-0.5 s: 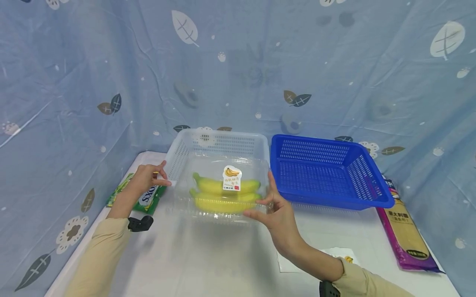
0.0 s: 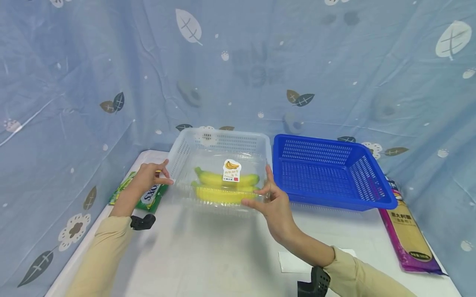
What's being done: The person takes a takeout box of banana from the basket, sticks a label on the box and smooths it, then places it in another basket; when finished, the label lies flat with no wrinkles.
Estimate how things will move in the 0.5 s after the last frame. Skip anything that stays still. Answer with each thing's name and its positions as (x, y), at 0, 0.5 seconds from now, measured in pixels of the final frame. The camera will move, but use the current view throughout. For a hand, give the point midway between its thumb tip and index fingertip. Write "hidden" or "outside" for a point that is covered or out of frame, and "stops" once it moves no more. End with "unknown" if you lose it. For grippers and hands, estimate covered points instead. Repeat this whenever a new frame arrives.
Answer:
right hand: (250, 198) (248, 188)

